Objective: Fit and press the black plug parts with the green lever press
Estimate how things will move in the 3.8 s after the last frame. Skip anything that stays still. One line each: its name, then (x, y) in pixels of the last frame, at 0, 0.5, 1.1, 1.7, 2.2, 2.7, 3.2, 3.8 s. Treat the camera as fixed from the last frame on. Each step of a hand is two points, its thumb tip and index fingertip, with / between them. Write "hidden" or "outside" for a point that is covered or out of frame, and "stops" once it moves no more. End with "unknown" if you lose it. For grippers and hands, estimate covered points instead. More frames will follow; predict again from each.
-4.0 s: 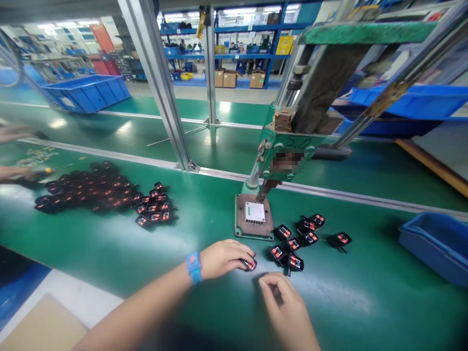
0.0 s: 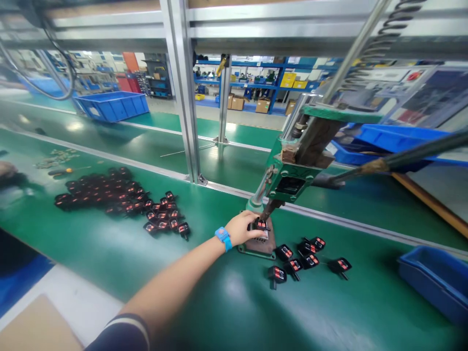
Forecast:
black plug with red label: (260, 225) (260, 225) (246, 276) (247, 276) (247, 276) (252, 278) stops
left hand: (267, 237)/(265, 221) (268, 236)/(264, 221) (259, 297)/(252, 272) (258, 303)/(254, 266) (237, 266)/(235, 271) (254, 286)/(259, 272) (253, 288)/(262, 273) (249, 283)/(262, 272)

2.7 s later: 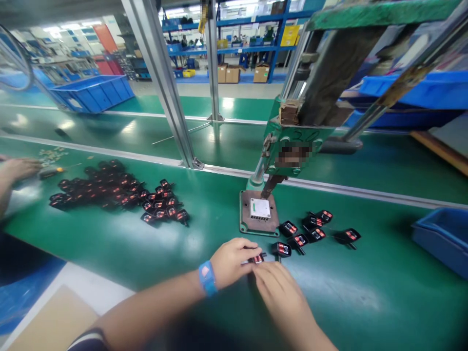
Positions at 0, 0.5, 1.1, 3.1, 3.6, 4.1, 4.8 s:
metal press lever with red knob: (413, 78) (413, 78) (413, 78) hidden hidden (422, 70) (422, 70)
black plug with red label: (257, 257) (259, 259) (259, 259) (195, 212) stops
black plug with red label: (282, 250) (282, 250) (282, 250) (262, 203) (261, 204) (254, 253) (250, 251)
left hand: (259, 266)/(264, 251) (257, 268)/(266, 253) (253, 263)/(266, 252) (267, 217)/(266, 203) (269, 216)/(267, 203) (261, 280)/(255, 239) (244, 245)/(240, 247)
right hand: (263, 277)/(254, 271) (268, 278)/(272, 275) (261, 276)/(262, 284) unknown

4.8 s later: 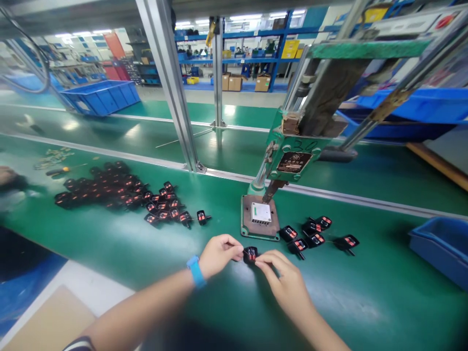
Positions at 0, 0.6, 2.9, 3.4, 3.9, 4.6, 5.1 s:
black plug with red label: (250, 254) (254, 255) (196, 222) stops
black plug with red label: (298, 246) (298, 246) (260, 209) (261, 207) (255, 255) stops
left hand: (245, 248)/(241, 250) (251, 266)/(260, 253) (268, 216)/(267, 202) (269, 214)/(267, 203) (264, 278)/(258, 244) (242, 251)/(241, 254) (253, 266)/(262, 253)
right hand: (259, 262)/(255, 264) (262, 273)/(258, 274) unknown

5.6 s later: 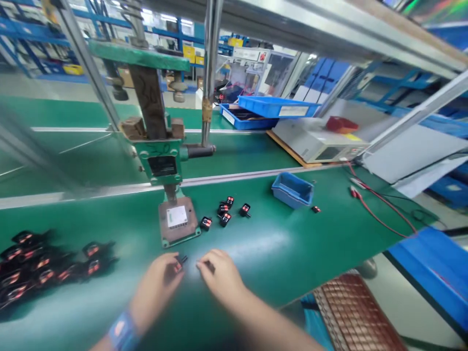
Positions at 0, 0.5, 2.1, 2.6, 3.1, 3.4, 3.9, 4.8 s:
metal press lever with red knob: (211, 63) (211, 63) hidden hidden (206, 77) (207, 95) stops
black plug with red label: (178, 265) (120, 275) (109, 267) stops
black plug with red label: (205, 223) (205, 223) (179, 209) (180, 210) (183, 249) (186, 268) (184, 262) hidden
left hand: (180, 272)/(175, 264) (121, 280)/(120, 262) (179, 222)/(175, 205) (179, 222)/(176, 204) (187, 255)/(182, 238) (185, 281)/(181, 264) (181, 271)/(183, 272) unknown
right hand: (200, 265)/(199, 267) (212, 240)/(213, 229) unknown

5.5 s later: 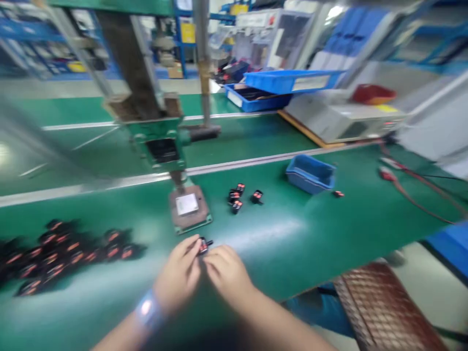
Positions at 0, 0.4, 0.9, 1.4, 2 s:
left hand: (196, 260)/(205, 242) (200, 253)/(201, 239) (194, 260)/(196, 238) (193, 257)/(195, 244) (200, 247)/(200, 228)
right hand: (209, 263)/(204, 264) (209, 263)/(202, 263) (199, 251)/(197, 236) (200, 250)/(198, 236) (204, 249)/(199, 236)

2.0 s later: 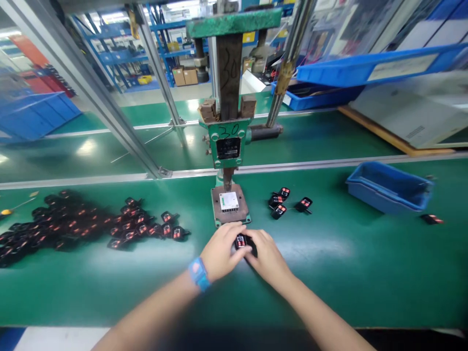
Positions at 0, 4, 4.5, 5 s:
black plug with red label: (279, 212) (237, 247) stops
left hand: (242, 246)/(243, 228) (243, 268)/(235, 238) (233, 256)/(235, 256) (237, 262)/(241, 247)
right hand: (243, 250)/(239, 235) (264, 152)/(272, 91) (240, 254)/(237, 257) (243, 258)/(237, 258)

